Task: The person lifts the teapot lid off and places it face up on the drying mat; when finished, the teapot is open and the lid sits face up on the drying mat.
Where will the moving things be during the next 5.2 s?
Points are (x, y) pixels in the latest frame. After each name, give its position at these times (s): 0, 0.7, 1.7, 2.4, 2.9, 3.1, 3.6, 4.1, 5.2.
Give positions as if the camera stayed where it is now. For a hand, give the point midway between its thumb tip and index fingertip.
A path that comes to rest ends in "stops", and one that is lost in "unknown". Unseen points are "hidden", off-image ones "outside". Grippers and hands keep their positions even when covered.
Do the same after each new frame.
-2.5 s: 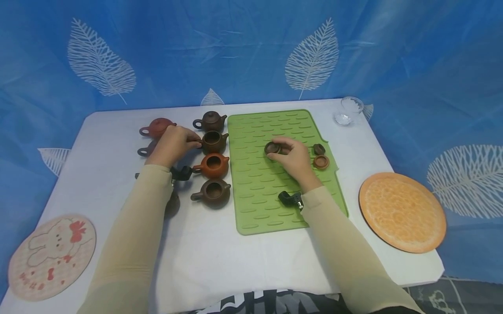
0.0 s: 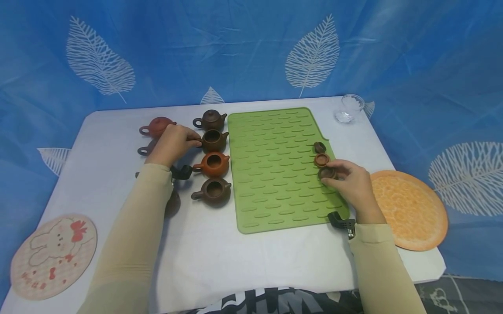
brown clay teapot lid: (327, 174) (317, 177) (315, 177) stops
right hand: (328, 174) (318, 177) (319, 176) (310, 164) (269, 141) (248, 134) (217, 116) (208, 110) (209, 109)

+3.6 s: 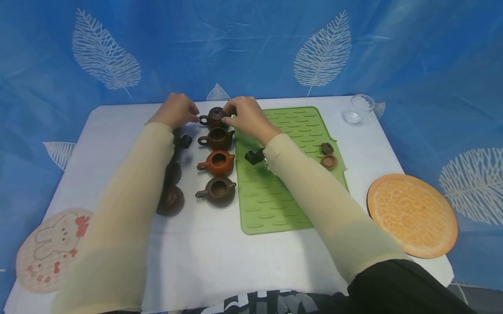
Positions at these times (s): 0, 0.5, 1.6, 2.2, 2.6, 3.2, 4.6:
dark brown clay teapot lid: (217, 113) (218, 112) (218, 109) (224, 104) (228, 105) (235, 108) (275, 110)
right hand: (223, 114) (214, 108) (216, 107) (223, 99) (227, 108) (230, 110) (272, 110)

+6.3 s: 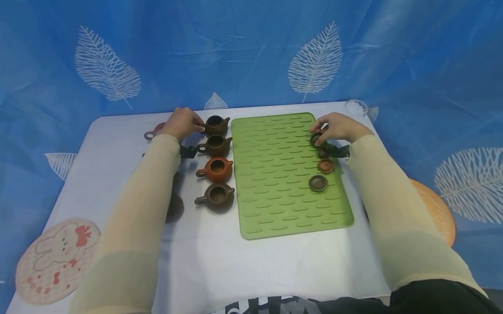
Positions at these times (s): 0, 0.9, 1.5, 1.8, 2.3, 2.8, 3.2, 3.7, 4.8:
left hand: (204, 127) (204, 128) (204, 128) (204, 127) (204, 127) (194, 117) (165, 135) (144, 197) (147, 210)
right hand: (316, 137) (315, 140) (315, 132) (314, 126) (299, 117) (277, 118) (255, 124) (216, 145) (166, 204)

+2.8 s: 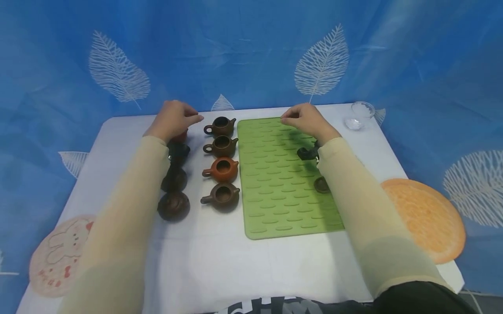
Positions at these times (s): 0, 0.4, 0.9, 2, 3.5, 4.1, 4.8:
brown clay teapot lid: (173, 203) (173, 203) (173, 203) (171, 203) (169, 198) (174, 178) (181, 174)
left hand: (202, 118) (174, 136) (153, 195) (155, 209) stops
right hand: (283, 119) (261, 125) (223, 145) (174, 203) (164, 195) (168, 178) (181, 176)

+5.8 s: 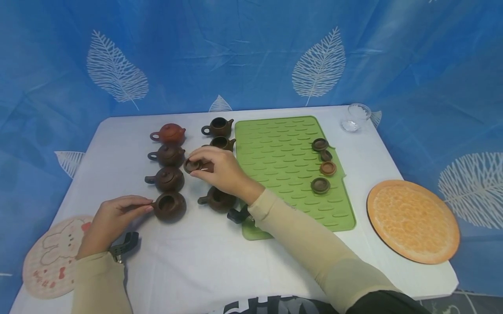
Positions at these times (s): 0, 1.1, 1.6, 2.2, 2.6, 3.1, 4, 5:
brown clay teapot lid: (194, 165) (267, 141) (304, 144) (315, 153) (313, 158) stops
right hand: (190, 167) (266, 141) (303, 143) (315, 152) (313, 156) (312, 159) (313, 161) (308, 156)

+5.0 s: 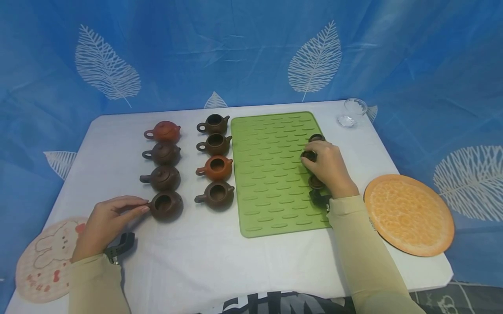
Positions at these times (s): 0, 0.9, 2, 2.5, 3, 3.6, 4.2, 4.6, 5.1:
brown clay teapot lid: (163, 174) (163, 174) (163, 174) (163, 174) (163, 174) (164, 174) (163, 174) (161, 171) (162, 158)
left hand: (148, 208) (149, 206) (144, 181) stops
right hand: (305, 153) (272, 149) (199, 151) (176, 165) (166, 169) (159, 175) (157, 175) (157, 171) (159, 160)

